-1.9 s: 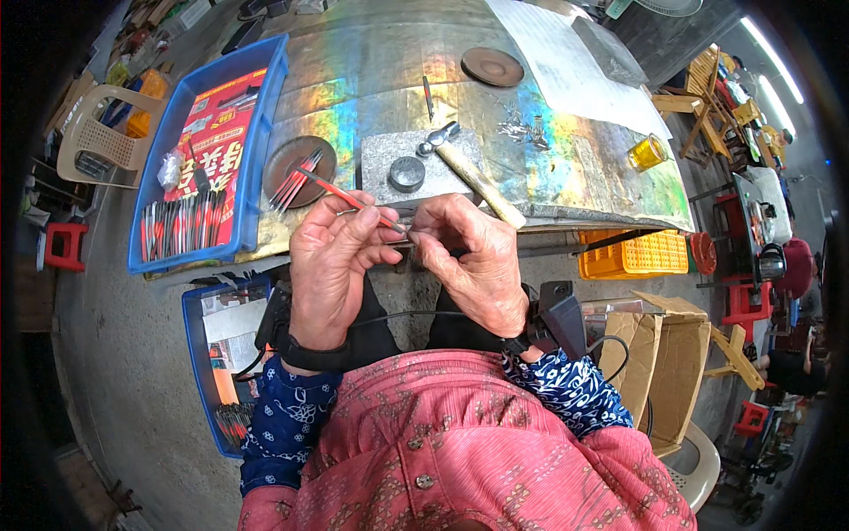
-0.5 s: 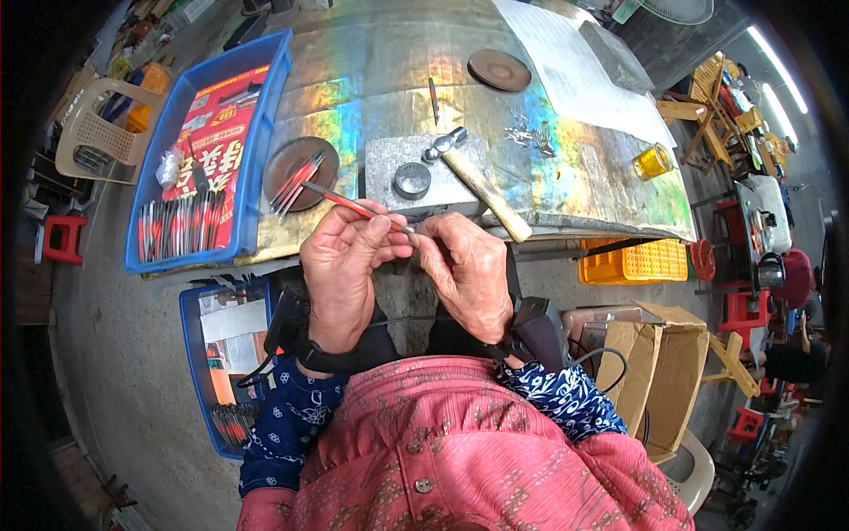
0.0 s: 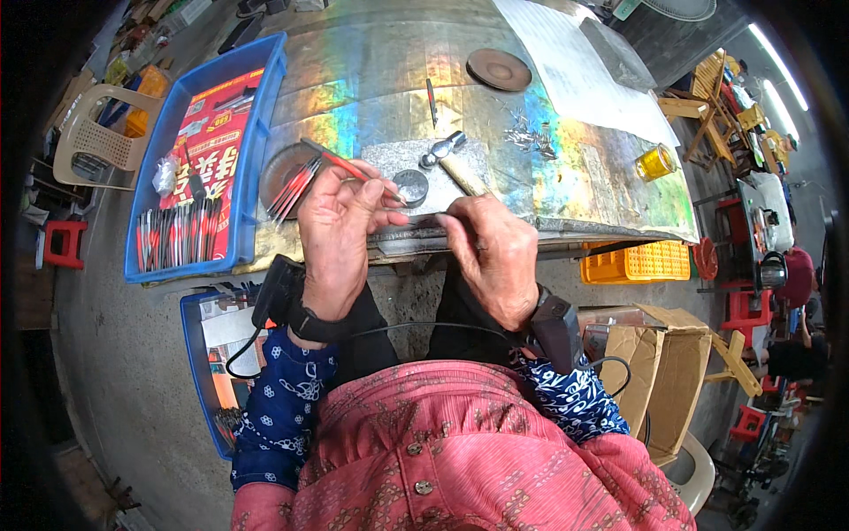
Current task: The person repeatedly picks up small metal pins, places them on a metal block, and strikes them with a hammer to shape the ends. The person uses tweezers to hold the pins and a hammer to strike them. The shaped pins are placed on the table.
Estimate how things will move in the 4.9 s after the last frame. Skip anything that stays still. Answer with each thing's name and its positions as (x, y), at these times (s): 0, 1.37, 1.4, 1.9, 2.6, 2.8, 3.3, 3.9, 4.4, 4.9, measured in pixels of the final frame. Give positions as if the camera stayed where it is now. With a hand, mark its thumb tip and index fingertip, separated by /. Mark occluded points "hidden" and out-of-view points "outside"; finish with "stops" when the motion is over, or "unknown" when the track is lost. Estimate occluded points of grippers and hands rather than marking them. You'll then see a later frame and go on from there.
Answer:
ball-peen hammer with wooden handle: (470, 183) (468, 178) (468, 177) (515, 149) (498, 161) (503, 155) (667, 112) (496, 155) (506, 167) (474, 175)
red-handled metal tweezers: (350, 169) (404, 171) (405, 170) (418, 169) (420, 169) (420, 167) (422, 166) (421, 163) (375, 144) (299, 173)
left hand: (377, 180)/(377, 169) (407, 185)/(403, 171) (408, 186)/(404, 172) (416, 181)/(412, 169) (415, 181)/(411, 168) (415, 182)/(412, 167) (415, 183)/(412, 166) (415, 182)/(411, 167) (392, 164)/(396, 152) (318, 179)/(323, 168)
right hand: (446, 220)/(455, 212) (497, 219)/(496, 182) (499, 216)/(498, 181) (544, 213)/(557, 175) (540, 223)/(541, 178) (545, 220)/(544, 174) (600, 208)/(615, 144) (556, 209)/(560, 161) (530, 204)/(535, 174) (504, 217)/(500, 179)

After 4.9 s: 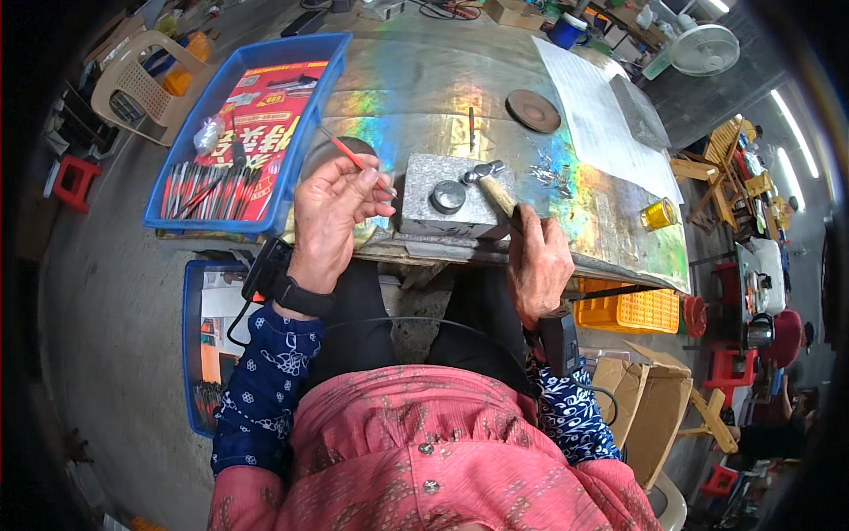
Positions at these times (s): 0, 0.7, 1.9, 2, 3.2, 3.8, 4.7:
red-handled metal tweezers: (354, 159) (335, 167) hidden hidden hidden hidden hidden
left hand: (371, 169)/(375, 161) (351, 182)/(350, 173) (258, 177)/(256, 174) (258, 182)/(256, 178) (247, 184)/(243, 177) (240, 178)/(236, 167) (238, 165)/(235, 162)
right hand: (521, 240)/(524, 205) (503, 238)/(513, 206) (507, 234)/(517, 204) (507, 235)/(517, 204) (540, 205)/(547, 195) (546, 200)/(546, 194) (549, 203)/(554, 199)

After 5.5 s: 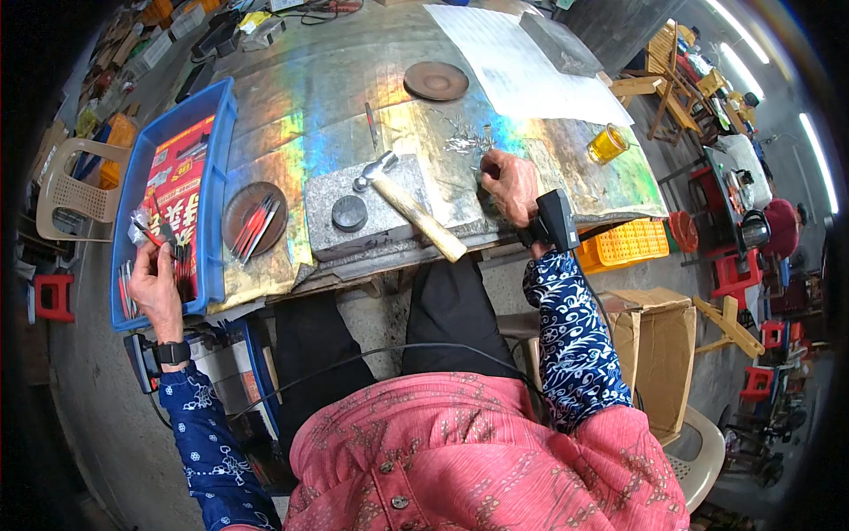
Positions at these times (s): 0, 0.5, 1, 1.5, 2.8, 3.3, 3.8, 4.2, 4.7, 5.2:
ball-peen hammer with wooden handle: (411, 210) (411, 210) (411, 210) (411, 210) (394, 202) (400, 198) (401, 197) (423, 156) (433, 153) (416, 163)
red-handled metal tweezers: (155, 240) (237, 222) (301, 240) (297, 249) (293, 211) (317, 187) (323, 188) (350, 196) (358, 194) (360, 193)
small metal pin: hidden (476, 170) (368, 261) (358, 268) (344, 231) hidden hidden hidden hidden hidden
left hand: (164, 244)/(161, 236) (250, 230)/(252, 217) (308, 247)/(317, 230) (301, 255)/(313, 238) (312, 218)/(315, 207) (337, 198)/(338, 190) (342, 201)/(342, 194) (351, 205)/(348, 200) (357, 206)/(353, 193) (356, 207)/(352, 195)
right hand: (485, 175)/(485, 166) (481, 172)/(483, 165) (388, 257)/(381, 250) (373, 272)/(371, 264) (389, 237)/(394, 229) (427, 234)/(428, 202) (430, 235)/(428, 199) (452, 204)/(454, 171) (478, 224)/(479, 164) (474, 217)/(467, 166)

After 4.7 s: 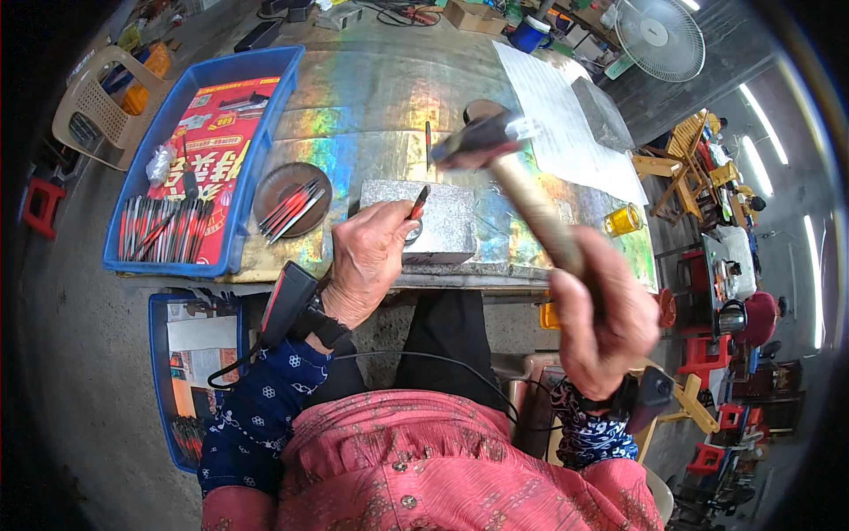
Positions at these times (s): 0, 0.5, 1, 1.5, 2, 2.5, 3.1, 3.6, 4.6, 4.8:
ball-peen hammer with wooden handle: (533, 207) (508, 207) (507, 213) (479, 216) (454, 218) (453, 219) (450, 217) (449, 215) (462, 229) (462, 229)
red-handled metal tweezers: (417, 210) (418, 209) (418, 210) (342, 178) (288, 196) (295, 201) hidden hidden hidden hidden
red-handled metal tweezers: hidden hidden hidden hidden hidden hidden hidden hidden (193, 214) (194, 186)
left hand: (411, 221)/(413, 207) (410, 221)/(411, 208) (410, 221)/(411, 208) (361, 196)/(370, 186) (303, 217)/(304, 199) (284, 225)/(287, 221) (203, 210)/(200, 206) (209, 234)/(197, 224) (195, 218)/(189, 217) (193, 195)/(192, 188)
right hand: (552, 275)/(571, 230) (544, 268)/(551, 225) (532, 264)/(538, 227) (495, 247)/(501, 223) (471, 255)/(478, 222) (464, 248)/(475, 219) (467, 248)/(476, 218) (468, 250)/(477, 219) (513, 228)/(515, 219) (512, 220)/(512, 211)

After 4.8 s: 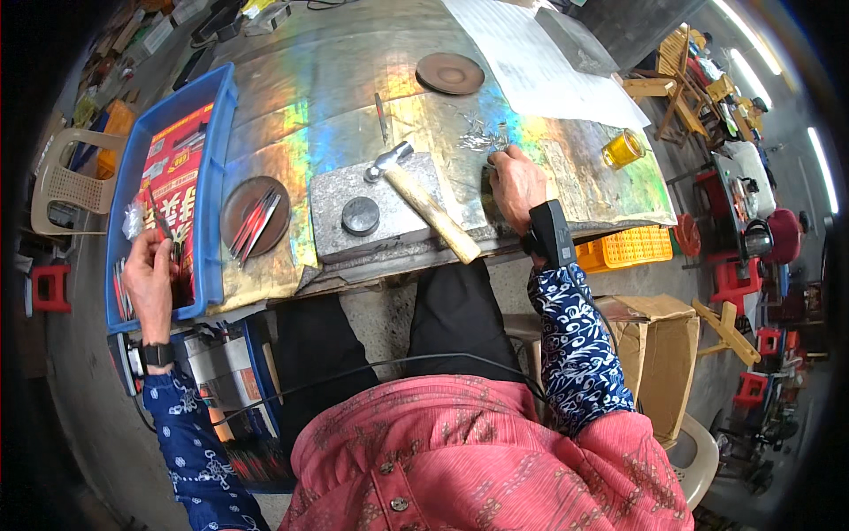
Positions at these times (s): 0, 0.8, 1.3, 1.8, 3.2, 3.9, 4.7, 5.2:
ball-peen hammer with wooden handle: (426, 204) (426, 204) (426, 204) (426, 204) (426, 204) (418, 192) (429, 180) (443, 188)
red-handled metal tweezers: (166, 234) (313, 197) (323, 202) (300, 226) (308, 248) (319, 184) (361, 196) (369, 196)
small metal pin: hidden hidden (468, 204) (384, 262) (370, 266) hidden hidden hidden
left hand: (167, 241)/(165, 236) (326, 206)/(322, 195) (334, 215)/(330, 201) (321, 234)/(322, 220) (329, 255)/(331, 238) (342, 194)/(341, 186) (363, 206)/(357, 201) (368, 207)/(362, 197)
right hand: (496, 173)/(495, 163) (495, 179)/(499, 168) (478, 195)/(475, 185) (401, 263)/(399, 258) (378, 274)/(386, 268) (442, 232)/(446, 199) (463, 214)/(462, 186) (504, 246)/(506, 201)

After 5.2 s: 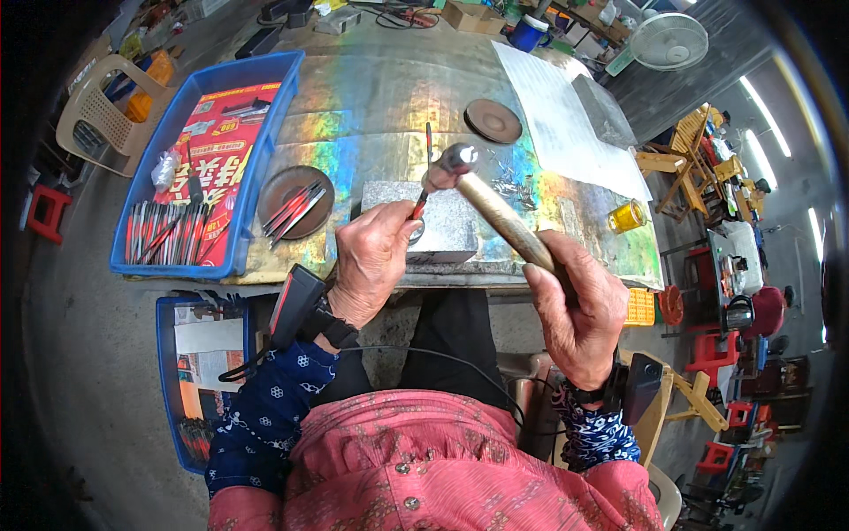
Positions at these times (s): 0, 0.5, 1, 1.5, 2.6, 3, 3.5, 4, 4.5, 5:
ball-peen hammer with wooden handle: (501, 215) (496, 218) (505, 212) (501, 211) (457, 215) (459, 213) (458, 212) (454, 232) stops
red-handled metal tweezers: (418, 210) (419, 210) (420, 208) (377, 179) (301, 200) hidden hidden hidden hidden hidden
red-handled metal tweezers: hidden hidden hidden hidden hidden hidden hidden (206, 204) (196, 197) (216, 186)
left hand: (414, 220)/(412, 210) (415, 221)/(412, 207) (415, 220)/(412, 205) (388, 196)/(392, 187) (292, 226)/(293, 224) (234, 209)/(235, 203) (208, 223)/(208, 219) (204, 218)/(197, 212) (196, 209)/(192, 204) (225, 195)/(225, 180)
right hand: (540, 269)/(549, 235) (528, 270)/(532, 230) (536, 269)/(538, 229) (517, 248)/(525, 223) (465, 251)/(474, 219) (467, 250)/(475, 218) (466, 250)/(475, 221) (510, 226)/(515, 216) (483, 208)/(484, 206) (480, 213)/(483, 206)

